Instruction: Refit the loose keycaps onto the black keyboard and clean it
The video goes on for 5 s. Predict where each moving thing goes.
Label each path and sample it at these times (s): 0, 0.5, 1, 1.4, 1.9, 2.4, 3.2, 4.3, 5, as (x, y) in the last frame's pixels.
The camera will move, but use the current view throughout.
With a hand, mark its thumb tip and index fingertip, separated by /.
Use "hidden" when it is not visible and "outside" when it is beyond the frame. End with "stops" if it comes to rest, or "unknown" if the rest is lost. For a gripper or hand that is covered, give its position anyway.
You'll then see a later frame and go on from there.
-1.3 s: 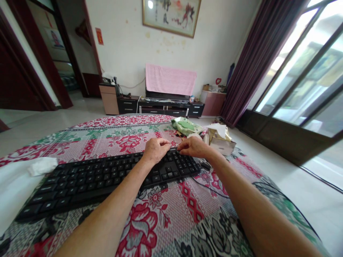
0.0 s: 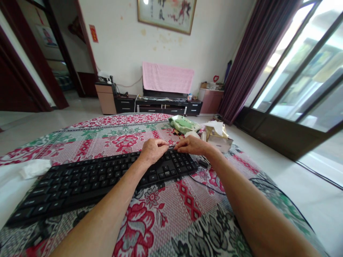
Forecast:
small black keycap: hidden hidden hidden hidden (177, 133) (175, 133) (175, 131) (178, 146) (178, 148)
left hand: (167, 147)/(169, 147) (167, 147)/(169, 147) (168, 148)/(169, 147) (168, 147)/(169, 147) (154, 144)/(157, 146) stops
right hand: (179, 151)/(174, 152) (176, 150)/(176, 153) (177, 150)/(177, 153) (177, 151)/(178, 154) (180, 133)/(175, 133) (178, 136)/(174, 134) (175, 131)/(172, 131) (181, 148)/(177, 147) (180, 149)/(179, 152)

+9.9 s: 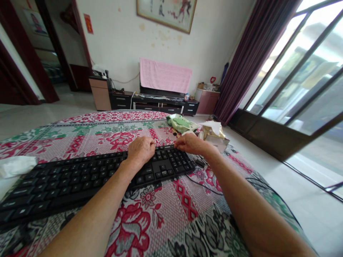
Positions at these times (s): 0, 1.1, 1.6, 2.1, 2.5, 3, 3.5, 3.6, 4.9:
small black keycap: (175, 133) (175, 133) (175, 133) (175, 133) (175, 133) (175, 133) (175, 133) (175, 133) (159, 138)
left hand: (153, 145)/(154, 147) (153, 145)/(153, 148) (153, 145)/(153, 149) (153, 145)/(153, 149) (154, 145)/(154, 147) (153, 145)/(154, 148) (154, 144)/(154, 148) (153, 144)/(154, 148) (159, 140)/(160, 136)
right hand: (180, 148)/(175, 151) (180, 146)/(182, 152) (179, 147)/(181, 151) (180, 147)/(182, 151) (179, 148)/(178, 149) (179, 148)/(179, 150) (178, 137)/(175, 138) (178, 134)/(173, 132) (162, 142)/(158, 135)

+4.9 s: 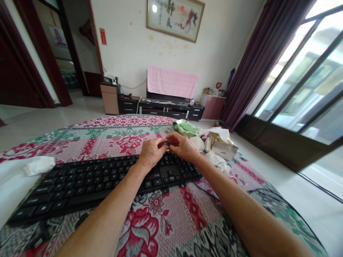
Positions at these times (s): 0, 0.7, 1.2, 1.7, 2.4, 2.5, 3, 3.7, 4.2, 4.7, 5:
small black keycap: (167, 143) (165, 145) (180, 145) (188, 154) (188, 153) (188, 152) (188, 154) (186, 146) (182, 150) (189, 152) (188, 152)
left hand: (167, 146)/(168, 142) (167, 146)/(167, 145) (166, 147)/(169, 143) (166, 147)/(169, 146) (168, 149)/(170, 150) (172, 152)/(172, 152) (176, 173)/(165, 159) stops
right hand: (170, 147)/(166, 140) (166, 145)/(169, 148) (180, 145)/(182, 149) (189, 155)/(192, 157) (191, 155)/(189, 156) (191, 155)/(189, 157) (191, 157)/(187, 158) (189, 149)/(184, 146) (184, 151)/(181, 150) (193, 157)/(186, 155) (193, 156)/(185, 154)

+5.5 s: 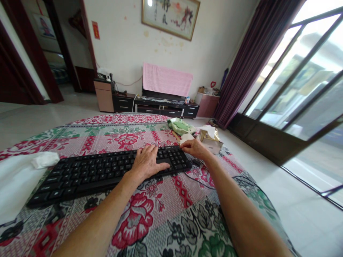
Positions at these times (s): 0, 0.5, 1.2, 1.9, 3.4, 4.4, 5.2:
left hand: (168, 164)/(160, 152) (179, 149)/(179, 149) (179, 149)/(179, 149) (179, 149)/(180, 149) (178, 150)/(179, 149) (179, 145)/(182, 146) (177, 144)/(177, 145)
right hand: (184, 149)/(179, 149) (184, 151)/(181, 151) (184, 150)/(182, 153) (183, 149)/(180, 151) (182, 149)/(179, 148) (181, 145)/(176, 142) (183, 150)/(176, 149)

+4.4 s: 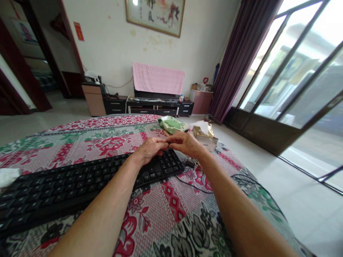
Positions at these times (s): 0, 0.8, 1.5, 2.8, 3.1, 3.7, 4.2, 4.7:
left hand: (169, 146)/(172, 146) (167, 145)/(168, 146) (168, 150)/(170, 152) (106, 178)/(111, 170) (53, 182)/(60, 173) (57, 183)/(61, 176) (38, 184)/(39, 176) (38, 185)/(35, 177)
right hand: (170, 146)/(165, 142) (174, 151)/(166, 150) (172, 149)/(169, 150) (171, 152)/(170, 154) (169, 153)/(170, 151) stops

